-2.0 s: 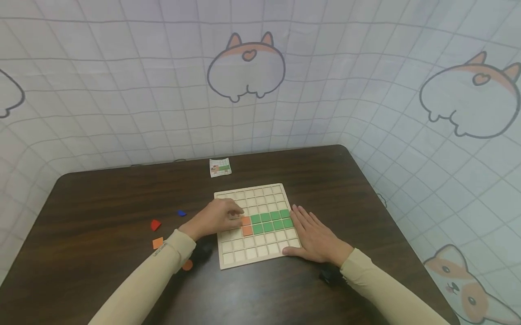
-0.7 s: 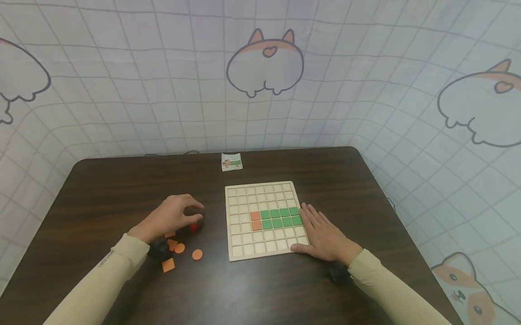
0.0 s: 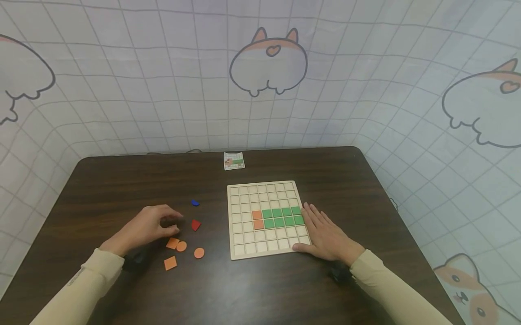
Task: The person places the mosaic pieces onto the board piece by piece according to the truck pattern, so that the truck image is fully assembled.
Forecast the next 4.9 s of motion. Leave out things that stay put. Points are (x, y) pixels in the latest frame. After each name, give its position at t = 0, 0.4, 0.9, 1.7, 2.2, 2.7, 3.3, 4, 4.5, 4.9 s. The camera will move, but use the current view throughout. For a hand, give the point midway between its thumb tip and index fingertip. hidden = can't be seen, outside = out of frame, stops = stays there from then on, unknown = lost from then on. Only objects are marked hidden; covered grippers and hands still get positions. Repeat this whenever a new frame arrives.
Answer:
orange square tile: (172, 230) (172, 230) (172, 230) (175, 227) (176, 225) (181, 223) (197, 217) (217, 209) (235, 205) (243, 204)
left hand: (184, 222) (178, 227) (177, 226) (180, 225) (182, 222) (187, 220) (201, 215) (220, 209) (239, 204) (247, 203)

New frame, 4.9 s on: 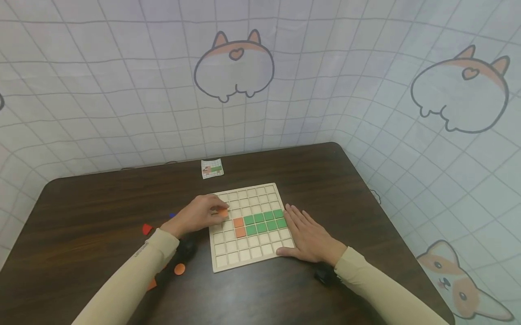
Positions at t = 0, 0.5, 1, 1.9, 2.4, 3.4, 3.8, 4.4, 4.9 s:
orange square tile: (223, 213) (232, 212) (237, 213) stops
left hand: (228, 211) (236, 210) (240, 211) (238, 209) (220, 209) (185, 223) (177, 232) (171, 237) (176, 238)

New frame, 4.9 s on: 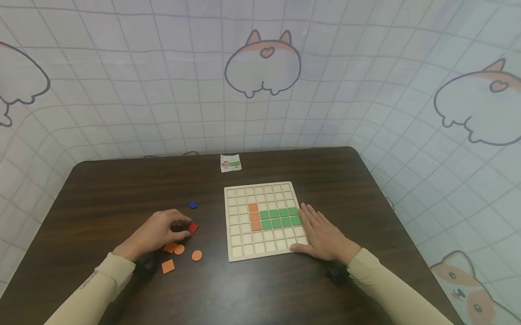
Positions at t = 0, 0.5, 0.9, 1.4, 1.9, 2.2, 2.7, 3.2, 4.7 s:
red quarter-circle tile: (193, 227) (194, 228) (194, 227) (194, 226) (194, 227) (194, 227) (199, 219) (211, 213) (240, 206)
left hand: (194, 226) (198, 227) (198, 227) (199, 224) (197, 225) (198, 225) (202, 219) (215, 213) (242, 207)

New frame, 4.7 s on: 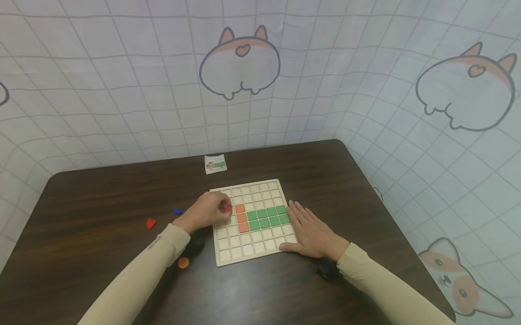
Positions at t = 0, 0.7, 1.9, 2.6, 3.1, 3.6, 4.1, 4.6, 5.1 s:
left hand: (230, 209) (231, 209) (227, 207) (204, 205) (182, 205) (165, 209) (158, 215) stops

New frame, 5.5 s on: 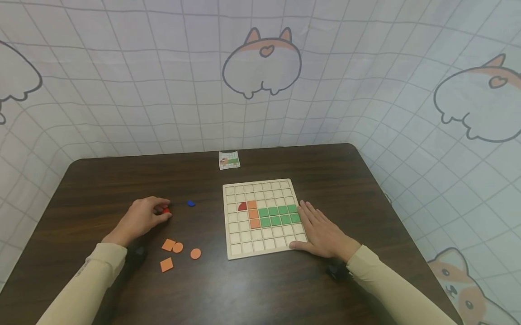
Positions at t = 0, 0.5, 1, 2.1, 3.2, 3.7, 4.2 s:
red quarter-circle tile: (166, 211) (169, 209) (176, 206) (202, 208) (228, 215) (232, 215) (233, 216)
left hand: (174, 208) (176, 206) (183, 205) (210, 205) (234, 211) (239, 213) (240, 214)

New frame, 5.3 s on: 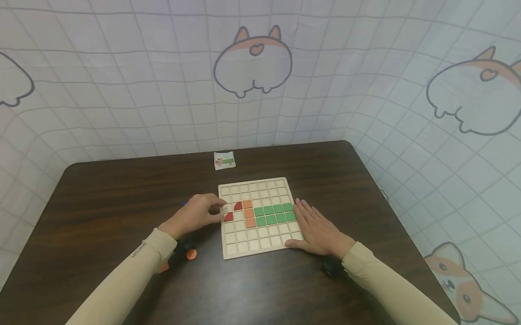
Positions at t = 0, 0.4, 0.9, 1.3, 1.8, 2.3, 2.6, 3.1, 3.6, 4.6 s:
left hand: (227, 209) (217, 206) (207, 208) (200, 211) (189, 207) (191, 204) stops

